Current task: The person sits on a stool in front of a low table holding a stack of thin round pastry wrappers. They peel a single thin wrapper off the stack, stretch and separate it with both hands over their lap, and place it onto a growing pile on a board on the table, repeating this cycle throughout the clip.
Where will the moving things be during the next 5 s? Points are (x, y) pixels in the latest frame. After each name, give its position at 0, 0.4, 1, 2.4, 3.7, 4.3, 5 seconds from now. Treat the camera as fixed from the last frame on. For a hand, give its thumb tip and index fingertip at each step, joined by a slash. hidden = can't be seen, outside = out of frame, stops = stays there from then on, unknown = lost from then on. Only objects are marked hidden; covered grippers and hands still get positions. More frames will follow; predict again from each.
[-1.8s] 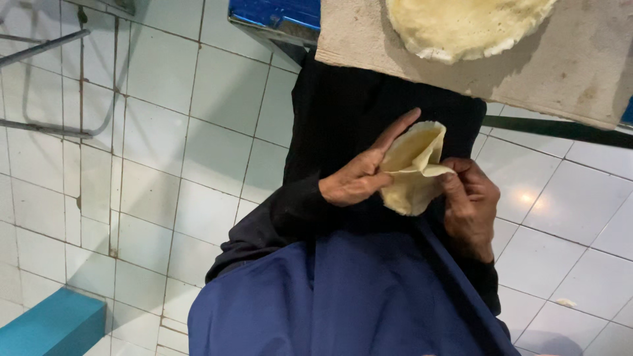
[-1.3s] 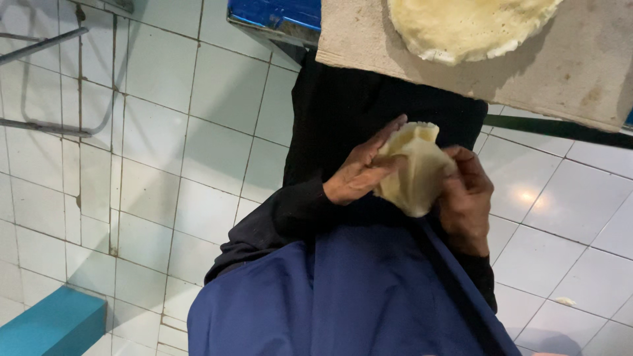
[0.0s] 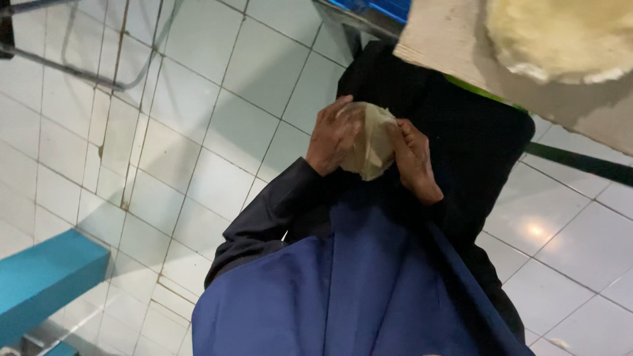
thin round pastry wrapper: hidden hidden hidden (395, 135) outside outside outside
left hand: (358, 127)/(360, 108) (368, 134)/(361, 111) (369, 134)/(368, 128) (352, 114)/(347, 110) outside unknown
right hand: (389, 124)/(380, 124) (391, 128)/(381, 128) (406, 122)/(390, 121) (425, 124)/(413, 117) outside outside (575, 74)/(587, 66)

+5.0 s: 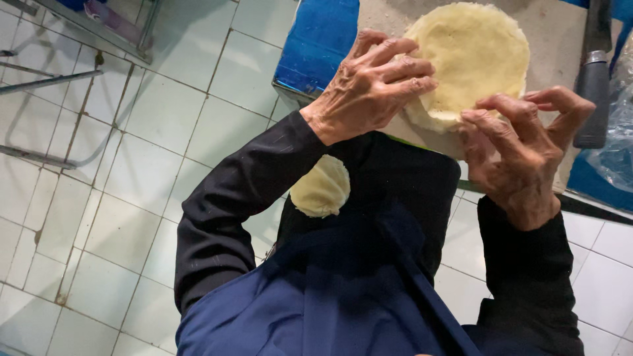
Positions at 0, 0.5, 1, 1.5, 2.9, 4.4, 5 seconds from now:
thin round pastry wrapper: (467, 63) (456, 79) stops
thin round pastry wrapper: hidden hidden hidden hidden (362, 174) (375, 181) (391, 183)
left hand: (414, 96)/(433, 81) (329, 146)/(318, 130) (301, 185)/(292, 171) (318, 192)/(306, 163) (309, 190)/(305, 150) (322, 174)/(318, 153) (362, 193)/(364, 186)
right hand: (464, 126)/(469, 120) (405, 197)/(409, 187) (327, 203)/(323, 190) (339, 181)/(335, 179) (360, 159)/(366, 142) (368, 182)/(370, 177) (404, 188)/(411, 162)

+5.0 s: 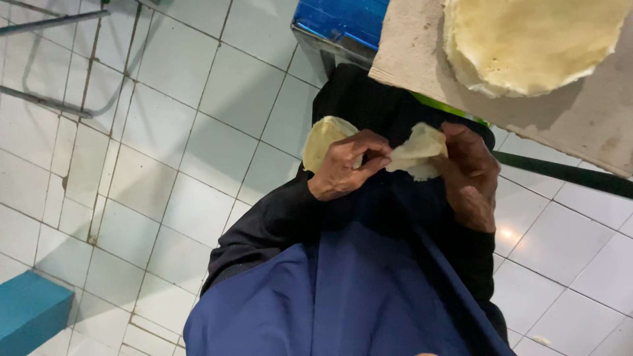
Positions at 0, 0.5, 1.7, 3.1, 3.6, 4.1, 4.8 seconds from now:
thin round pastry wrapper: (418, 151) (423, 164) (445, 151) outside (533, 5) (528, 4) (524, 8)
left hand: (385, 161)/(387, 153) (403, 171)/(404, 160) (461, 163)/(472, 153) outside (456, 54)/(482, 30) (499, 5)/outside outside
right hand: (433, 158)/(445, 128) (431, 172)/(448, 144) (446, 185)/(458, 152) outside (549, 68)/(547, 58) (612, 23)/(607, 0) outside

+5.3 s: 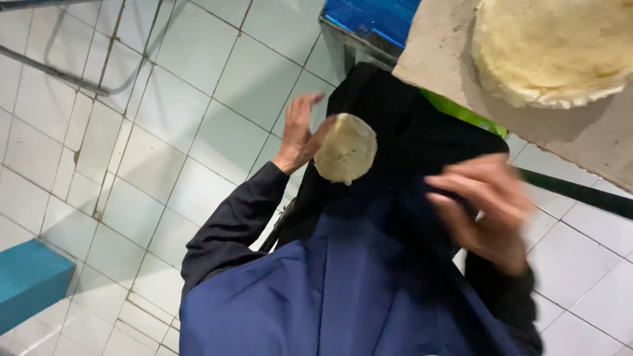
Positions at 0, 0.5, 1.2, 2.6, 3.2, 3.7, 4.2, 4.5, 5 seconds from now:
small stack of thin pastry wrappers: (345, 148) (339, 148) (375, 182) (416, 157) (423, 165) (413, 164) (416, 161) (420, 164) (419, 172)
left hand: (334, 118)/(323, 93) (339, 142)/(340, 133) (370, 167)/(368, 158) (403, 177)/(407, 172) (405, 180)/(410, 172) (402, 161)/(401, 154) (412, 186)/(409, 156) (408, 176)/(407, 154) (398, 172)/(405, 154)
right hand: (430, 194)/(439, 180) (369, 151)/(373, 131) (378, 172)/(380, 156) (409, 185)/(422, 177) (430, 182)/(430, 176) (423, 184)/(431, 175) (420, 187)/(421, 185) (433, 184)/(436, 176) (434, 178)/(430, 175)

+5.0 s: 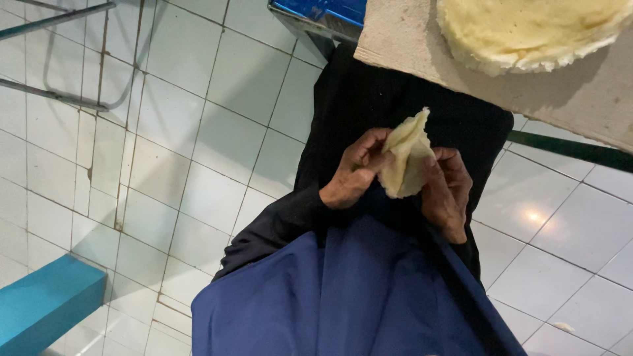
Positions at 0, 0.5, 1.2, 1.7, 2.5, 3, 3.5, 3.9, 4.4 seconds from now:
small stack of thin pastry wrappers: (407, 155) (403, 157) (400, 155) (391, 147) (352, 132) (355, 142) (340, 149) stops
thin round pastry wrapper: hidden hidden hidden (414, 156) (452, 156) (521, 92) outside outside outside
left hand: (391, 156)/(396, 135) (406, 153)/(406, 142) (399, 152)/(397, 141) (386, 135)/(391, 132) (341, 109)/(349, 109) (353, 133)/(347, 114) (365, 119)/(359, 89) outside outside
right hand: (429, 157)/(426, 154) (426, 164)/(422, 151) (425, 153)/(418, 144) (420, 149)/(416, 130) (471, 150)/(460, 138) unknown

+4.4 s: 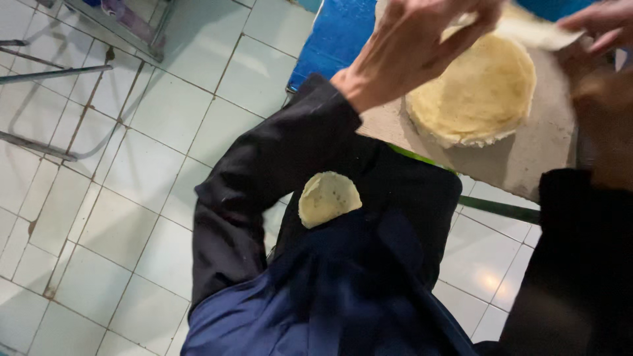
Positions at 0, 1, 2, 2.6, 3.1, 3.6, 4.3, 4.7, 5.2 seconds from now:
small stack of thin pastry wrappers: (329, 199) (329, 199) (329, 199) (325, 203) (359, 182) (371, 184) (375, 195) (384, 201) (393, 209)
thin round pastry wrapper: (524, 27) (471, 76) (467, 85) stops
left hand: (483, 32)/(478, 13) (419, 118)/(422, 86) (387, 139)/(375, 109) (320, 190)/(318, 185) (351, 187)/(359, 184) (371, 193)/(370, 181) (379, 202)/(371, 186) (377, 196)/(381, 196) (389, 200)/(392, 201)
right hand: (525, 73)/(535, 60) (497, 140)/(496, 132) (459, 206)/(461, 196) (351, 191)/(354, 184) (354, 196)/(364, 187) (378, 201)/(379, 195) (391, 202)/(390, 199) (386, 205)/(389, 195) (395, 209)/(392, 201)

